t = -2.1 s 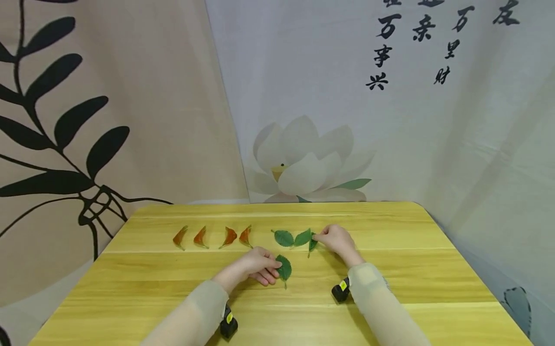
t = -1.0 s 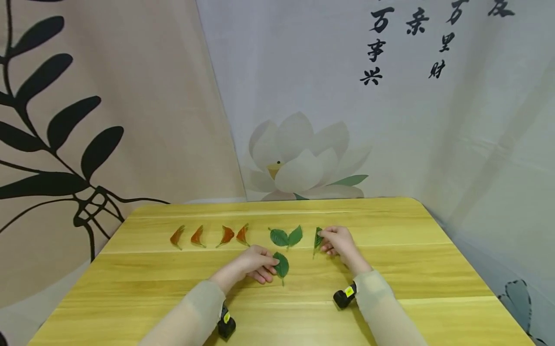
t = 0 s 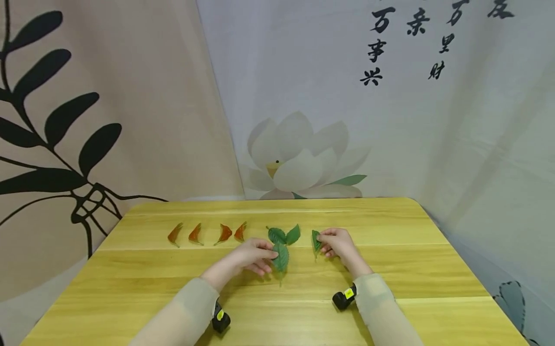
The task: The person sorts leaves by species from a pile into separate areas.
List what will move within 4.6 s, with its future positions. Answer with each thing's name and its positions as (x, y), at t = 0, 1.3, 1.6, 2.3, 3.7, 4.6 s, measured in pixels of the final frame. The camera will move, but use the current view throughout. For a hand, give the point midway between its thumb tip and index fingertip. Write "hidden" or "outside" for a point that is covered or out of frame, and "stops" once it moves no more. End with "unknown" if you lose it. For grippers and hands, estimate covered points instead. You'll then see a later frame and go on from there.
broad dark green leaf: (281, 258) (262, 291) (260, 291) (261, 280) stops
curled green leaf: (317, 241) (316, 242) (317, 241) (315, 241) (290, 277) (284, 278)
left hand: (272, 253) (257, 281) (256, 284) (257, 276) stops
right hand: (312, 237) (312, 236) (312, 237) (312, 237) (285, 271) (275, 276)

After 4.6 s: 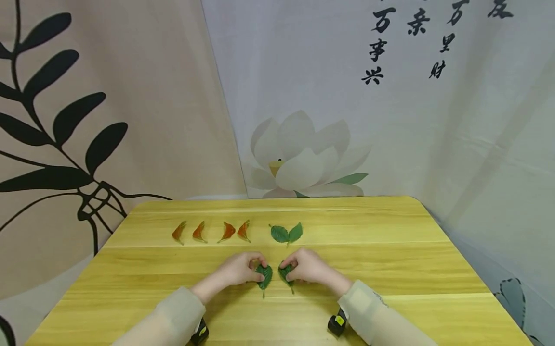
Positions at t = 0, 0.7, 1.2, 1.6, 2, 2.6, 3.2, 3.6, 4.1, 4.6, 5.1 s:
left hand: (261, 273) (261, 272) (262, 271) (263, 269) (262, 262) (277, 233) (282, 230) (278, 232) stops
right hand: (278, 273) (273, 276) (273, 273) (273, 269) (276, 261) (299, 227) (292, 228) (291, 232) (297, 230) (303, 228) (304, 227)

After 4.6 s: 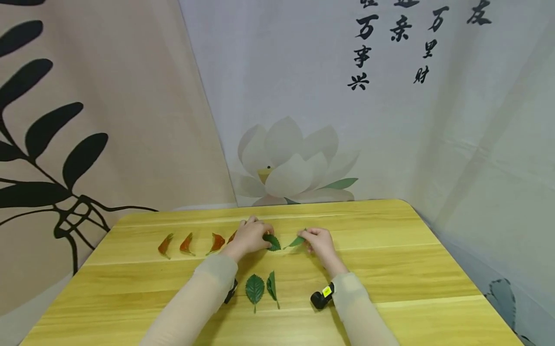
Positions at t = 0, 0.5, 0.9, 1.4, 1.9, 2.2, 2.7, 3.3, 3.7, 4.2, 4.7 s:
oval green leaf: (272, 242) (272, 242) (272, 243) (274, 238) (277, 231) (286, 244) (299, 282) (295, 283) stops
pointed green leaf: (297, 240) (297, 239) (299, 239) (298, 241) (301, 240) (306, 241) (312, 243) (311, 243) (311, 243) (321, 262) (321, 285)
left hand: (268, 242) (268, 242) (268, 242) (268, 238) (275, 228) (282, 245) (294, 282) (290, 286) stops
right hand: (295, 234) (296, 234) (295, 235) (295, 235) (298, 234) (302, 236) (307, 238) (306, 239) (307, 238) (315, 256) (314, 279)

